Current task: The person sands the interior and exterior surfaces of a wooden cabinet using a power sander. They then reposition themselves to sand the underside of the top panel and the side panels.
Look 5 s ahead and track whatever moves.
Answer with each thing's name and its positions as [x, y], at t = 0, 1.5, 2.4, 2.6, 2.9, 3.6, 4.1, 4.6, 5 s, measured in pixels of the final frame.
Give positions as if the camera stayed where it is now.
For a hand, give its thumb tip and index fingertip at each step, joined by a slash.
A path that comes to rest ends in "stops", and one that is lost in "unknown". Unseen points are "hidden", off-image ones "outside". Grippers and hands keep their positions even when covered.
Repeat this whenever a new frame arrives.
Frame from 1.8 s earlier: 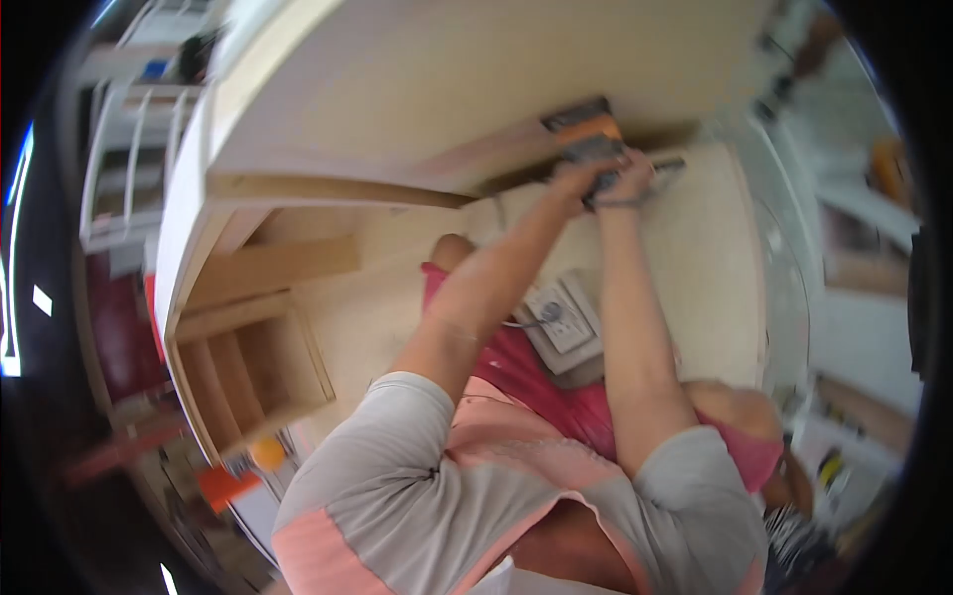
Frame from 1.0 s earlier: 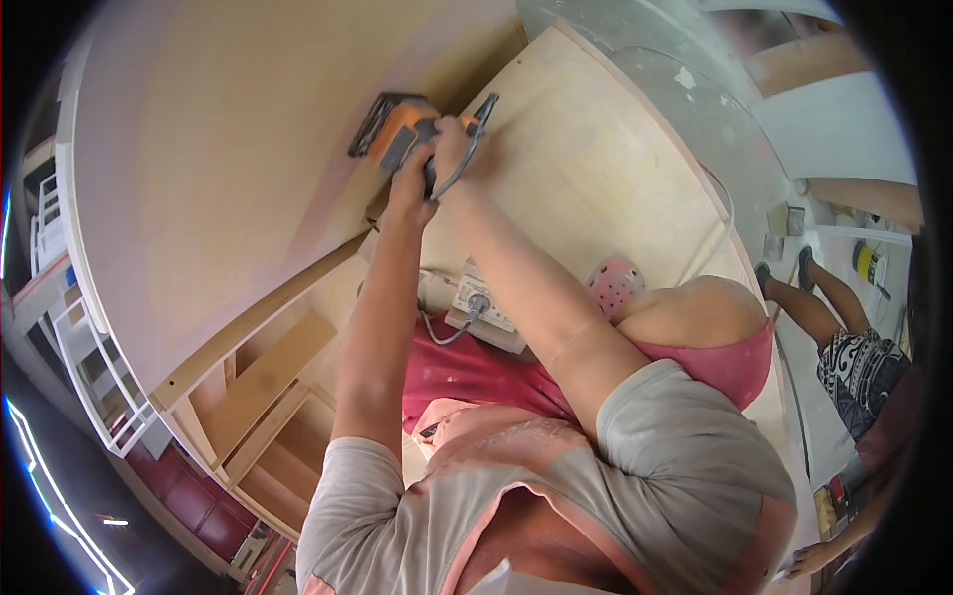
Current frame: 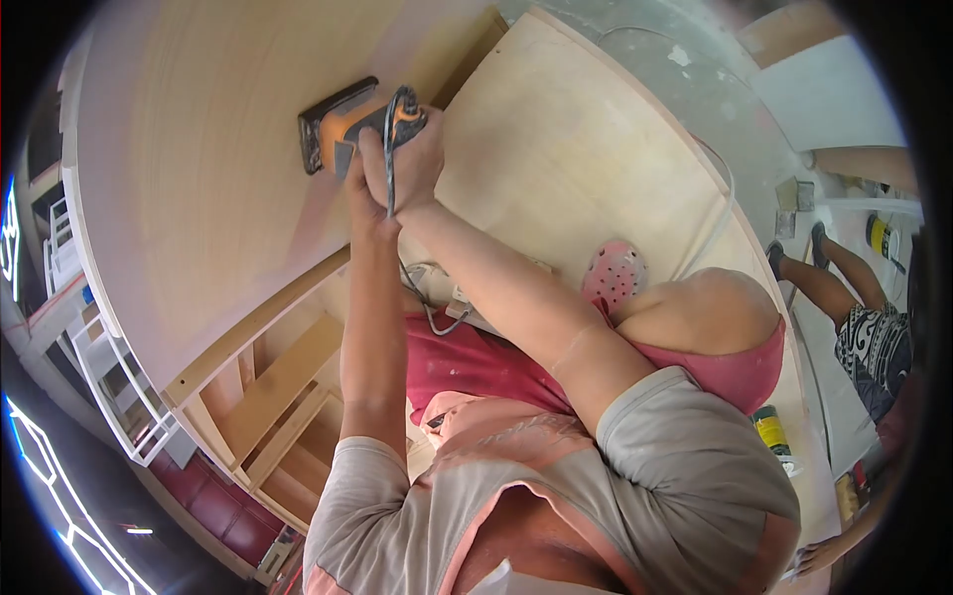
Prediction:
orange and grey power sander: [351, 129] [371, 134] [401, 83] [374, 115] [373, 161] [342, 193] [403, 112] [407, 112] [361, 164]
left hand: [363, 149]/[382, 136] [401, 145]/[413, 141] [433, 96]/[439, 99] [409, 127]/[417, 124] [392, 180]/[401, 185] [365, 207]/[372, 200] [419, 145]/[424, 149] [433, 213]/[442, 213] [375, 166]/[395, 160]
right hand: [372, 132]/[414, 114] [404, 124]/[432, 125] [451, 69]/[453, 81] [419, 101]/[430, 111] [409, 151]/[410, 154] [386, 178]/[383, 188] [447, 88]/[434, 92] [451, 99]/[441, 104] [396, 158]/[415, 158]

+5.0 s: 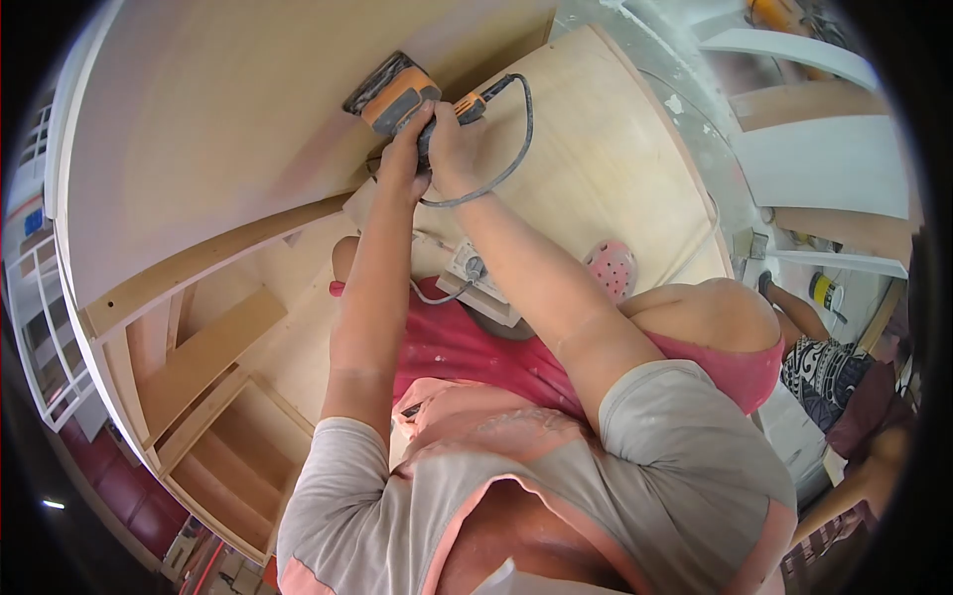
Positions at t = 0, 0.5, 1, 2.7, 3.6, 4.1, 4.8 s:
orange and grey power sander: [399, 100] [414, 90] [422, 79] hidden [341, 193] [407, 254] [439, 147]
left hand: [422, 103]/[437, 107] [436, 90]/[449, 91] [446, 93]/[455, 93] unknown
right hand: [438, 105]/[450, 115] [431, 121]/[457, 94] [436, 109]/[452, 89] unknown

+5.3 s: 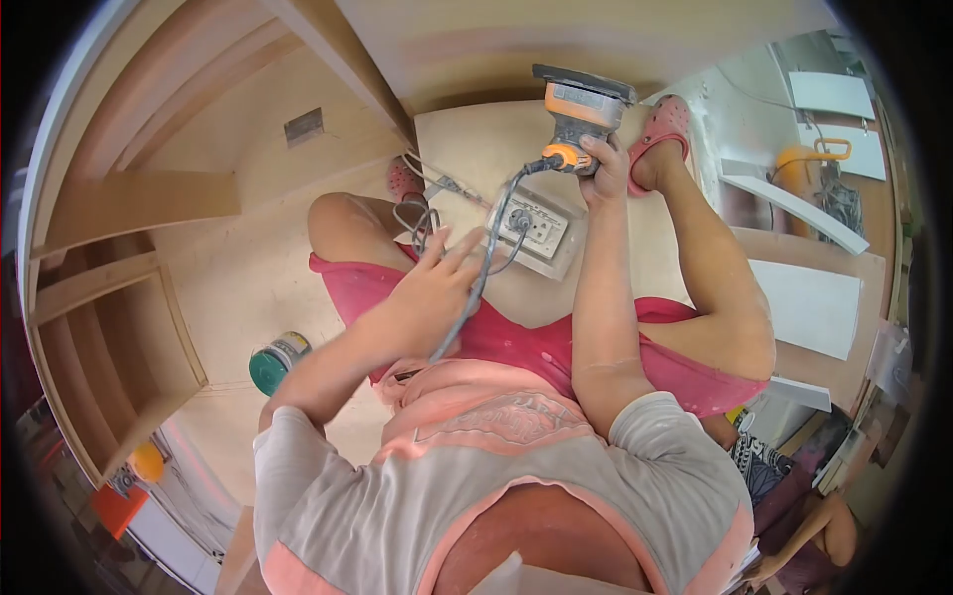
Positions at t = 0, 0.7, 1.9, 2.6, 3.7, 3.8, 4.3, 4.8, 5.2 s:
orange and grey power sander: [581, 116] [543, 64] [572, 61] [575, 67] [586, 62] [549, 61] [612, 72] [621, 60] [685, 63]
left hand: [467, 316]/[462, 296] [517, 121]/[512, 135] [530, 113]/[539, 116] [515, 184]/[496, 157] [495, 199]/[490, 164] [490, 202]/[491, 165] [518, 189]/[509, 149] [517, 190]/[509, 158] [517, 180]/[510, 159]
right hand: [582, 140]/[586, 115] [530, 84]/[560, 79] [609, 91]/[603, 90] [606, 90]/[590, 87] [581, 79]/[616, 99] [541, 84]/[590, 98] [610, 79]/[637, 99] [607, 71]/[658, 91] [682, 63]/[712, 91]

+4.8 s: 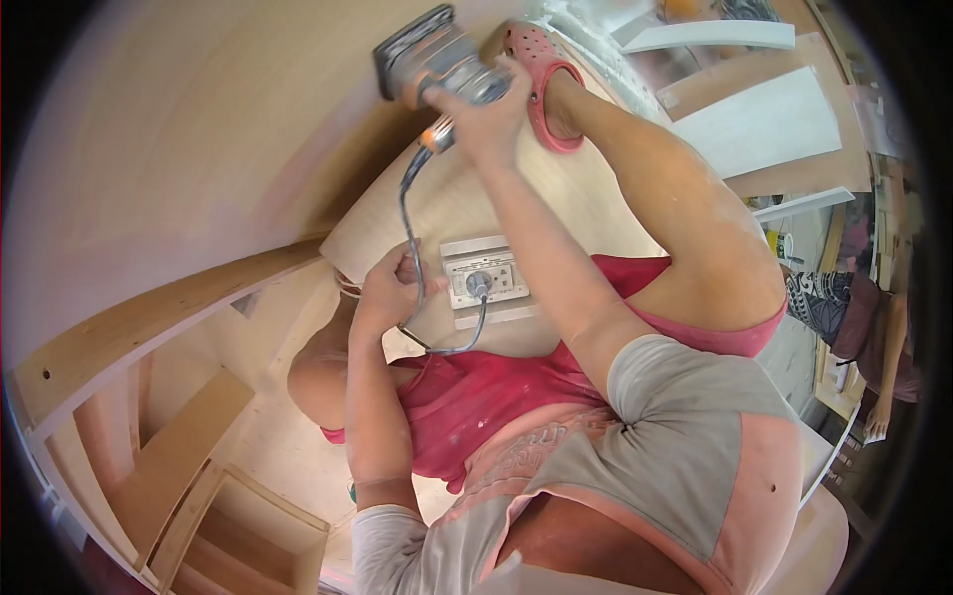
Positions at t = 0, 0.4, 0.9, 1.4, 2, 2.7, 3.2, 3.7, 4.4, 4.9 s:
orange and grey power sander: [438, 65] [508, 11] [436, 67] [487, 41] [448, 78] [319, 193] [310, 199] [342, 180] [349, 171] [323, 193]
left hand: [443, 284]/[415, 246] [436, 276]/[416, 247] [461, 261]/[438, 248] [456, 270]/[435, 250] [460, 269]/[434, 241] [357, 231]/[373, 220] [383, 240]/[351, 218] [394, 206]/[368, 198] [405, 209]/[376, 195] [376, 234]/[366, 220]
right hand: [433, 95]/[502, 63] [504, 18]/[560, 15] [423, 106]/[497, 71] [500, 50]/[523, 49] [474, 79]/[486, 81] [341, 206]/[361, 193] [336, 200]/[357, 180] [364, 171]/[371, 164] [380, 154]/[369, 164] [349, 183]/[357, 180]

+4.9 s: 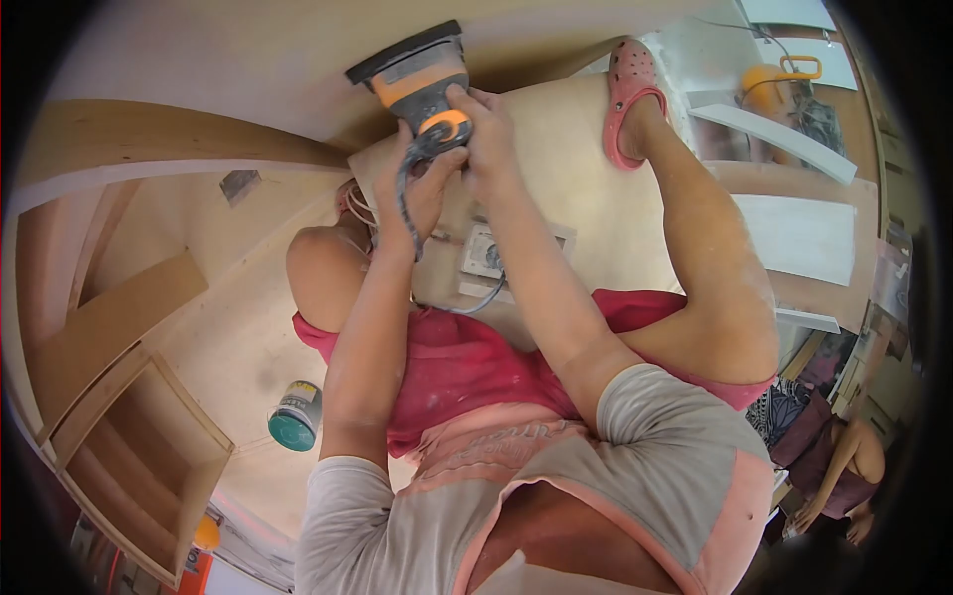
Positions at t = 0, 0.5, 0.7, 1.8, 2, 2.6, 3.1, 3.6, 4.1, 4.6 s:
orange and grey power sander: [418, 88] [485, 64] [428, 81] [390, 113] [406, 102] [345, 130] [371, 130] [367, 129] [375, 128] [376, 115]
left hand: [452, 150]/[443, 135] [478, 130]/[481, 120] [400, 119]/[450, 134] [282, 213]/[313, 190] [384, 228]/[349, 211] [339, 174]/[361, 150] [368, 165]/[383, 151] [367, 166]/[380, 151] [378, 161]/[388, 150] [383, 163]/[391, 146]
right hand: [455, 89]/[453, 94] [515, 69]/[495, 76] [444, 93]/[486, 87] [388, 126]/[404, 116] [402, 120]/[419, 110] [343, 161]/[377, 120] [362, 146]/[376, 136] [361, 147]/[377, 135] [369, 134]/[389, 132] [370, 130]/[390, 126]

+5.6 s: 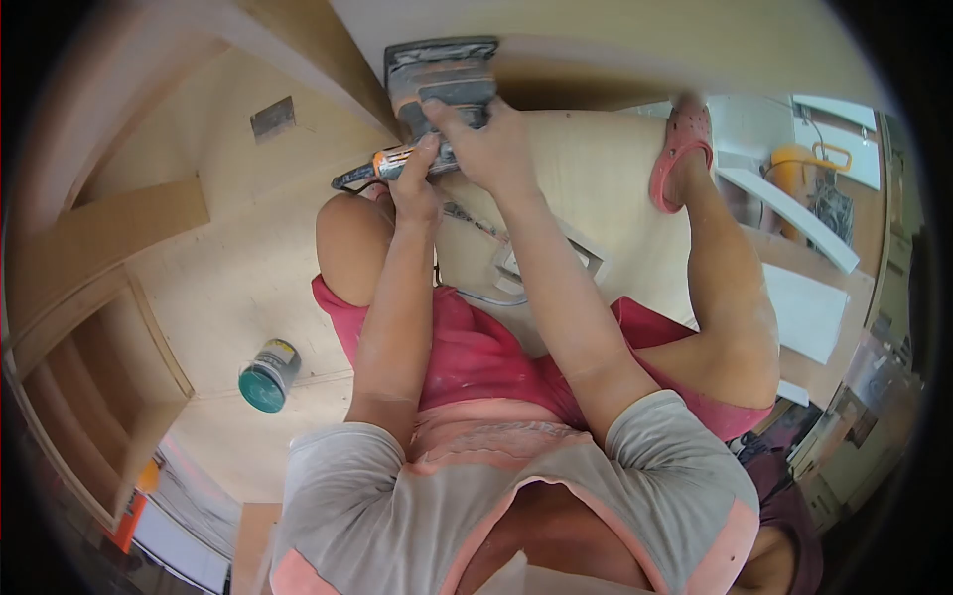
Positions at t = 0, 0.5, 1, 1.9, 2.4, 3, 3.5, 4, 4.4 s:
orange and grey power sander: [442, 89] [461, 82] [504, 88] [480, 72] [462, 67] [465, 68] [470, 51] [464, 88] [468, 50]
left hand: [435, 142]/[439, 132] [445, 143]/[453, 129] [513, 138]/[509, 129] [476, 120]/[467, 121] [410, 132]/[433, 125] [404, 117]/[436, 90] [411, 104]/[446, 87] [423, 122]/[447, 107] [403, 104]/[437, 75]
right hand: [435, 109]/[463, 103] [448, 103]/[487, 99] [510, 99]/[515, 107] [488, 89]/[497, 93] [443, 128]/[518, 77] [451, 151]/[513, 70] [455, 138]/[531, 56] [446, 156]/[514, 87] [443, 145]/[536, 51]

